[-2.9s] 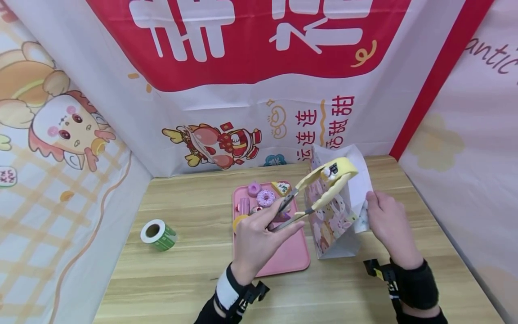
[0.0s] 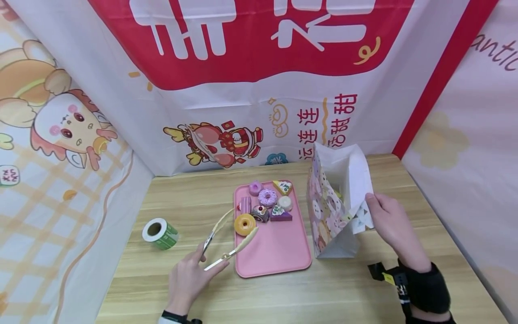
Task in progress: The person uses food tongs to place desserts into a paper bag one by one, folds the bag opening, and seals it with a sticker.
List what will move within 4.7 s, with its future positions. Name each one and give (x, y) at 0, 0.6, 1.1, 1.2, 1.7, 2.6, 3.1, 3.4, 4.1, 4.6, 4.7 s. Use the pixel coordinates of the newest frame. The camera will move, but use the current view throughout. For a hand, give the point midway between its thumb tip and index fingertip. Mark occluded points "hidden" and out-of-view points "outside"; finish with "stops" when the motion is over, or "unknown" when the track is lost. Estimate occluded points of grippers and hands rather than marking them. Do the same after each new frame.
yellow-tipped food tongs: (222, 246) (224, 246) (227, 245) (228, 245) (229, 247) (232, 247) (235, 243) (235, 242) (239, 237) (245, 232) (247, 231)
orange toy donut: (245, 224) (245, 224) (245, 224) (245, 224) (250, 228) (253, 227) (255, 224) (255, 222) (260, 217) (269, 210) (271, 209)
left hand: (214, 254) (216, 251) (219, 251) (220, 251) (222, 253) (225, 255) (226, 251) (226, 250) (230, 247) (239, 243) (241, 242)

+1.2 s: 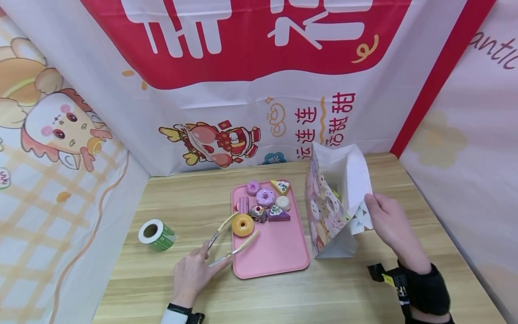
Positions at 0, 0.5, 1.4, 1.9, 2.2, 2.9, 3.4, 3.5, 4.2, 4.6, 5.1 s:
yellow-tipped food tongs: (225, 246) (226, 249) (230, 248) (232, 244) (233, 243) (236, 239) (243, 233) (244, 232) (262, 218) (280, 204) (301, 195)
orange toy donut: (243, 225) (247, 230) (250, 229) (252, 225) (252, 224) (257, 218) (266, 212) (268, 211) (285, 195) (304, 182) (329, 172)
left hand: (217, 252) (219, 254) (222, 257) (223, 252) (223, 251) (227, 248) (236, 244) (238, 244) (250, 228) (265, 216) (284, 207)

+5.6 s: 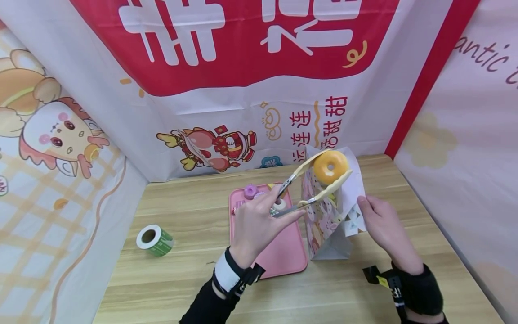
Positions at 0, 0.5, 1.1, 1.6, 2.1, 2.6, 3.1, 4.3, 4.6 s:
yellow-tipped food tongs: (301, 192) (304, 191) (304, 192) (299, 193) (285, 195) (253, 205) (233, 228) (238, 237) (237, 237)
left hand: (290, 203) (293, 203) (294, 204) (290, 203) (274, 207) (246, 218) (228, 239) (232, 247) (232, 248)

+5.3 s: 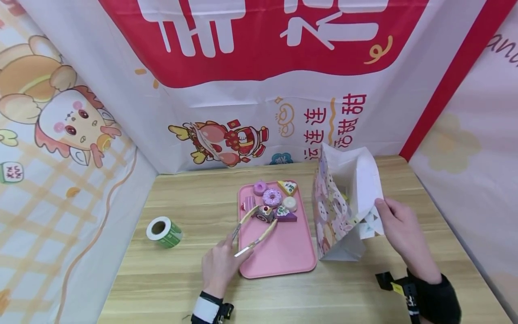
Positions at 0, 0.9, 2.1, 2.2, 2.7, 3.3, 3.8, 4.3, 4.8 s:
yellow-tipped food tongs: (247, 234) (249, 236) (249, 228) (250, 227) (258, 223) (271, 212) (302, 197) (320, 187) (322, 186)
brown toy cake with cherry: (265, 213) (268, 216) (270, 201) (272, 200) (281, 194) (294, 185) (330, 167) (356, 158) hidden
left hand: (239, 241) (242, 242) (245, 238) (246, 239) (251, 235) (262, 227) (289, 210) (309, 205) (313, 205)

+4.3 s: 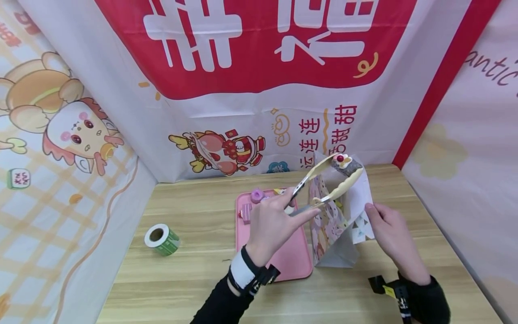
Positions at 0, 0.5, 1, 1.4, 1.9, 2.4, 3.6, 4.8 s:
yellow-tipped food tongs: (312, 191) (314, 191) (303, 201) (268, 209) (240, 231) (238, 238) (241, 239) (238, 236)
left hand: (302, 209) (306, 208) (295, 211) (263, 224) (239, 243) (235, 248) (236, 250) (231, 248)

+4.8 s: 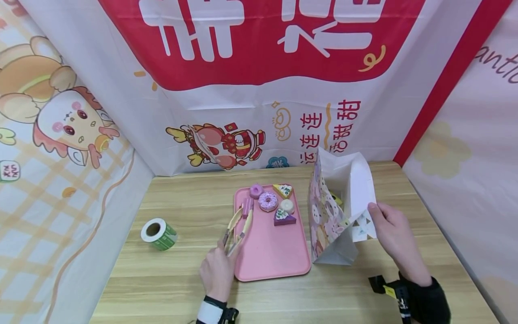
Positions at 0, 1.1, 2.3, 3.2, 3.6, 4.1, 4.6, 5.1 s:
yellow-tipped food tongs: (236, 232) (234, 228) (245, 219) (282, 201) (298, 199) (304, 195) (300, 200) (267, 211)
pink striped toy cake: (248, 207) (250, 198) (265, 183) (317, 159) (335, 161) (341, 160) (341, 201) (341, 201)
left hand: (229, 245) (229, 248) (239, 236) (272, 216) (285, 212) (294, 207) (289, 211) (262, 233)

